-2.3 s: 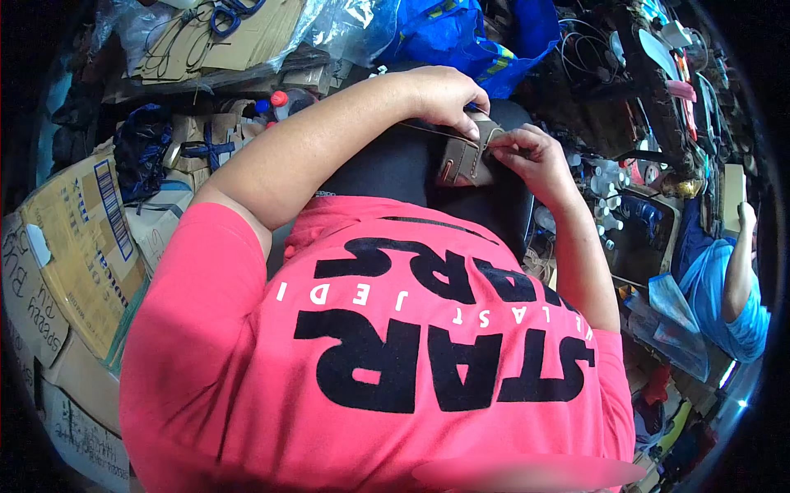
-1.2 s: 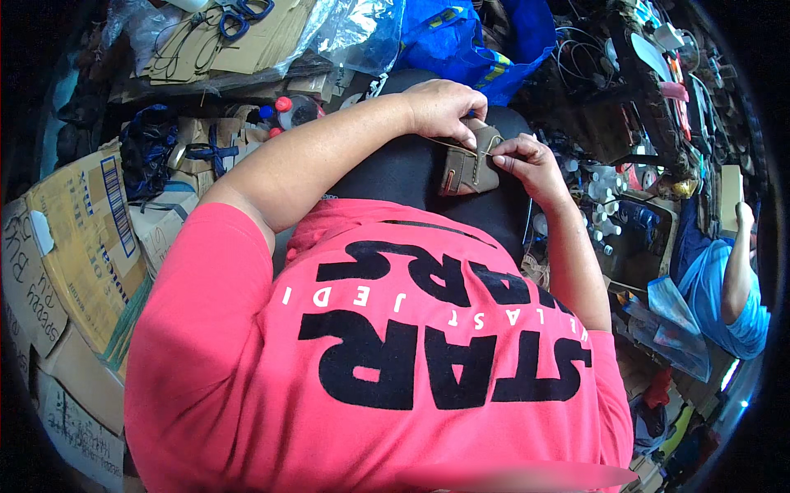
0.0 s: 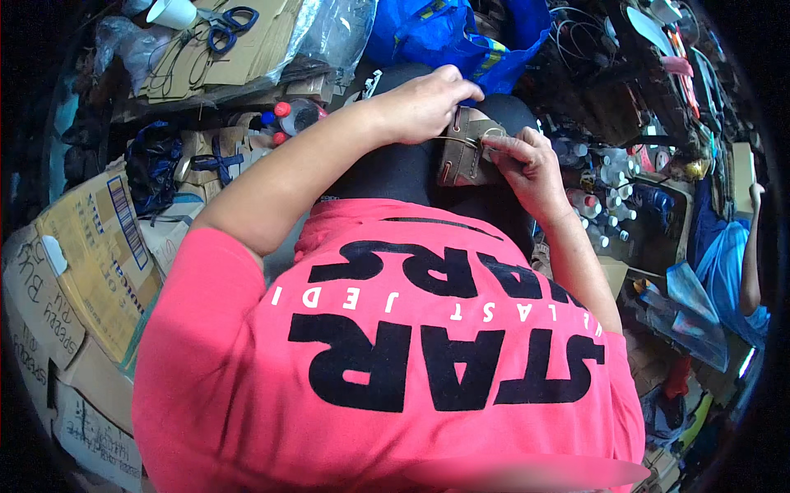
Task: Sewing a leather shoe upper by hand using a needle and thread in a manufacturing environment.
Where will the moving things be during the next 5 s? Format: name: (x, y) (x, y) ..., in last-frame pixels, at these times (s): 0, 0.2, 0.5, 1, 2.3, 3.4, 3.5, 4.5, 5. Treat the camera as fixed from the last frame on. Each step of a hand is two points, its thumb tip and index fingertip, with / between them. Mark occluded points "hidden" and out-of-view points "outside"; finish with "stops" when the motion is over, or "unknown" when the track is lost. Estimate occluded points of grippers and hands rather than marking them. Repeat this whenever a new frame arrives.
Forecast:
brown leather shoe upper: (468, 153) (473, 152) (472, 154) (473, 154) (472, 155) (469, 154) (470, 155) (468, 157) (461, 171)
left hand: (461, 113)/(476, 101) (443, 119)/(470, 110) (452, 137)/(460, 131) (452, 139)/(461, 133) (451, 142)/(463, 134) (458, 140)/(462, 131) (458, 140)/(463, 130) (446, 147)/(442, 140) (429, 170)/(437, 171)
right hand: (494, 160)/(488, 143) (501, 155)/(498, 136) (502, 155)/(496, 145) (501, 151)/(493, 142) (492, 159)/(490, 144) (498, 151)/(504, 142) (497, 151)/(503, 143) (501, 157)/(506, 159) (500, 184)/(492, 181)

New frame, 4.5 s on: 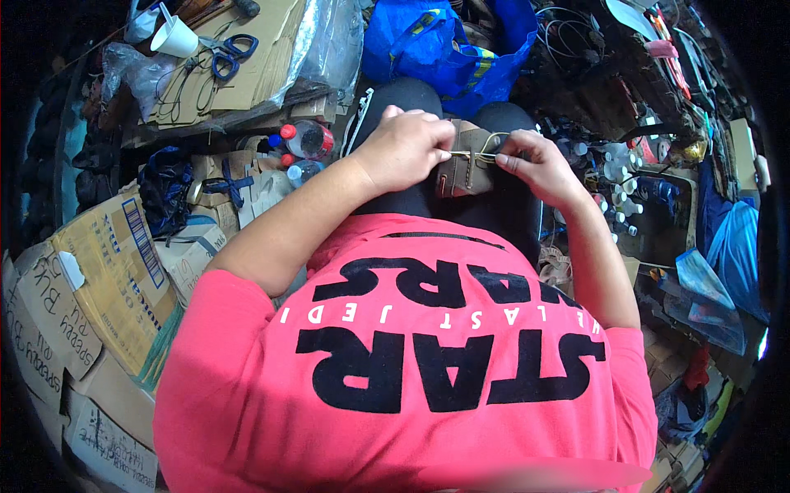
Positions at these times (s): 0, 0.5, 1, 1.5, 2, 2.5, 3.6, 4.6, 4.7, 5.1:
tan thread with needles: (475, 155) (477, 158) (459, 174) (466, 176) (467, 169) (472, 176) (475, 176) (467, 176) stops
left hand: (444, 157)/(439, 151) (430, 181)/(438, 181) (415, 95)/(423, 108) (448, 148)/(439, 149) (348, 144)/(345, 135) (457, 162)/(476, 142) (465, 165)/(480, 142) (443, 137)/(461, 129) (432, 140)/(457, 131) (445, 167)/(452, 162)
right hand: (498, 162)/(503, 163) (501, 189)/(492, 186) (573, 116)/(557, 123) (505, 173)/(511, 171) (567, 200)/(573, 206) (505, 199)/(505, 193) (505, 184)/(502, 174) (492, 190)/(486, 176) (498, 189)/(485, 175) (497, 175)/(486, 169)

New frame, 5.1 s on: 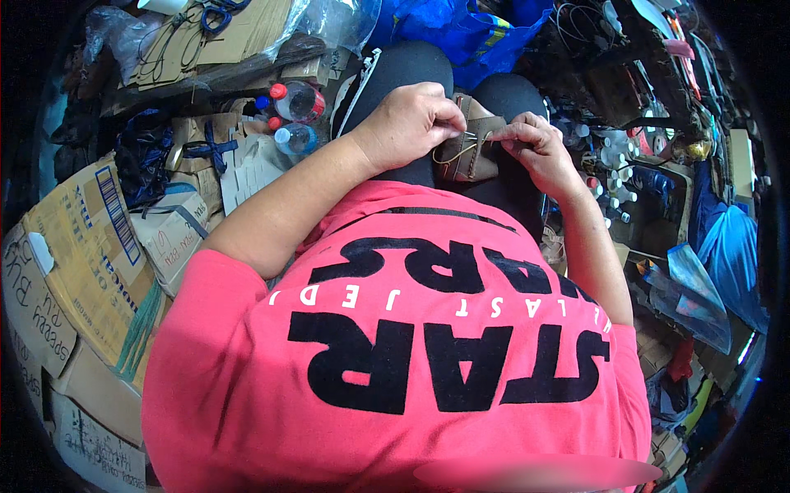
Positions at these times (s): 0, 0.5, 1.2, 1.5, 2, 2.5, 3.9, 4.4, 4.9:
tan thread with needles: (473, 143) (474, 144) (474, 139) (474, 140) (478, 138) (473, 136) (483, 140) (495, 165) (477, 132)
left hand: (452, 133)/(460, 128) (459, 136)/(466, 132) (439, 128)/(457, 130) (448, 127)/(463, 132) (449, 136)/(464, 135) (457, 137)/(456, 131) (359, 88)/(366, 78) (460, 132)/(461, 131) (338, 65)/(337, 69)
right hand: (503, 146)/(492, 139) (509, 142)/(497, 136) (500, 149)/(488, 137) (499, 150)/(488, 138) (497, 151)/(489, 137) (479, 145)/(483, 135) (517, 147)/(515, 148) (506, 146)/(502, 145) (610, 138)/(601, 134)

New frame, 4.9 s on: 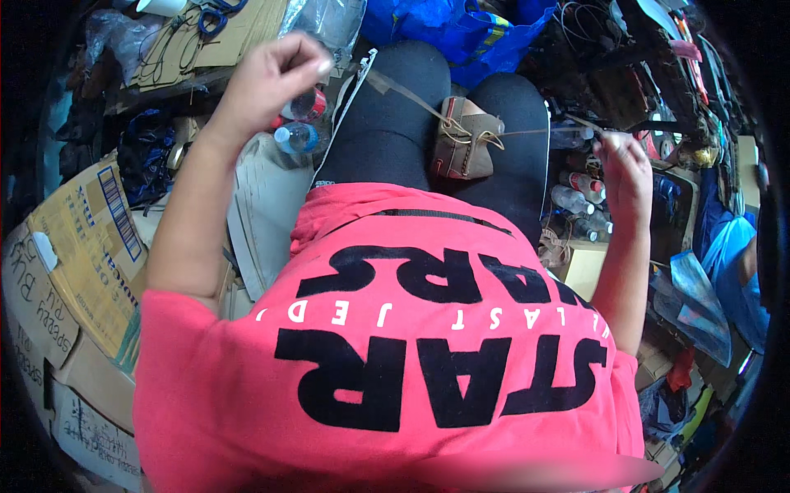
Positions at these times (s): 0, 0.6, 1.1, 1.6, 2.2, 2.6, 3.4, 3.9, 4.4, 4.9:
tan thread with needles: (470, 134) (471, 130) (482, 135) (488, 135) (489, 133) (490, 121) (469, 131) stops
left hand: (330, 67)/(330, 71) (370, 105)/(342, 94) (439, 102)/(464, 76) (460, 120)/(478, 103) (466, 126)/(487, 109) (464, 117)/(479, 92) (435, 119)/(444, 114) (442, 124)/(452, 121) (436, 124)/(447, 126) (444, 98)/(470, 94)
right hand: (611, 143)/(602, 138) (558, 167)/(577, 179) (554, 170)/(539, 146) (511, 143)/(506, 132) (504, 141)/(498, 130) (488, 142)/(491, 135) (502, 148)/(485, 136) (502, 144)/(486, 134) stops

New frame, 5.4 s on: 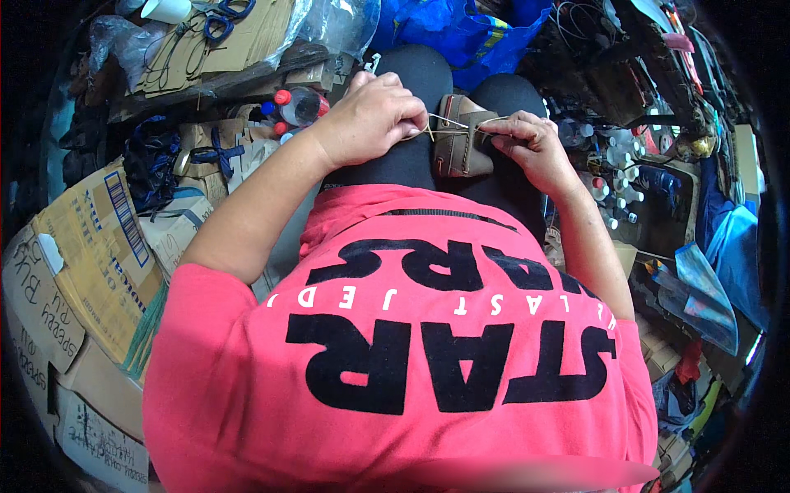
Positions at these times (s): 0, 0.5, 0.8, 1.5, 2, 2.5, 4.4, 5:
brown leather shoe upper: (465, 141) (466, 144) (465, 144) (465, 149) (469, 148) (465, 141) (467, 162) (471, 160)
tan thread with needles: (467, 128) (473, 131) (471, 130) (477, 125) (482, 121) (471, 127) (476, 154) (477, 149)
left hand: (411, 127)/(415, 121) (435, 125)/(444, 119) (440, 128)/(446, 119) (464, 128)/(461, 120) (452, 125)/(457, 119) (401, 112)/(408, 111) (457, 143)/(469, 120) (465, 139)/(480, 117)
right hand: (498, 142)/(485, 127) (500, 143)/(491, 127) (491, 146)/(488, 130) (480, 138)/(485, 130) (498, 137)/(498, 133) (551, 146)/(540, 138) (555, 156)/(540, 128) (511, 154)/(507, 145)

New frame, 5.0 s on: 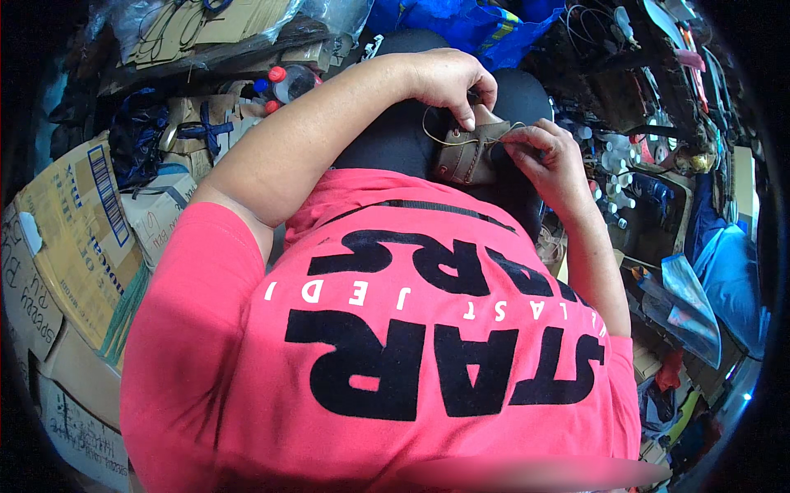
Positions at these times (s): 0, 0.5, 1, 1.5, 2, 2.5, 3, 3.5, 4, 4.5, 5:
tan thread with needles: (476, 141) (473, 140) (474, 140) (472, 141) (472, 142) (472, 141) (485, 139) (483, 133) (483, 133) (477, 128) (476, 125)
left hand: (464, 129)/(482, 108) (464, 129)/(481, 109) (465, 129)/(480, 106) (463, 130)/(480, 107) (466, 131)/(475, 107) (443, 121)/(439, 97) (475, 142)/(470, 122) (475, 128)/(474, 116) (474, 128)/(471, 116) (462, 126)/(473, 117) (460, 126)/(480, 110)
right hand: (511, 149)/(508, 139) (510, 147)/(505, 139) (499, 145)/(497, 135) (496, 146)/(501, 138) (492, 146)/(495, 139) (502, 147)/(496, 137) (512, 146)/(506, 137) (508, 142)/(505, 131) (513, 144)/(509, 134) (490, 136)/(489, 127) (487, 133)/(485, 123)

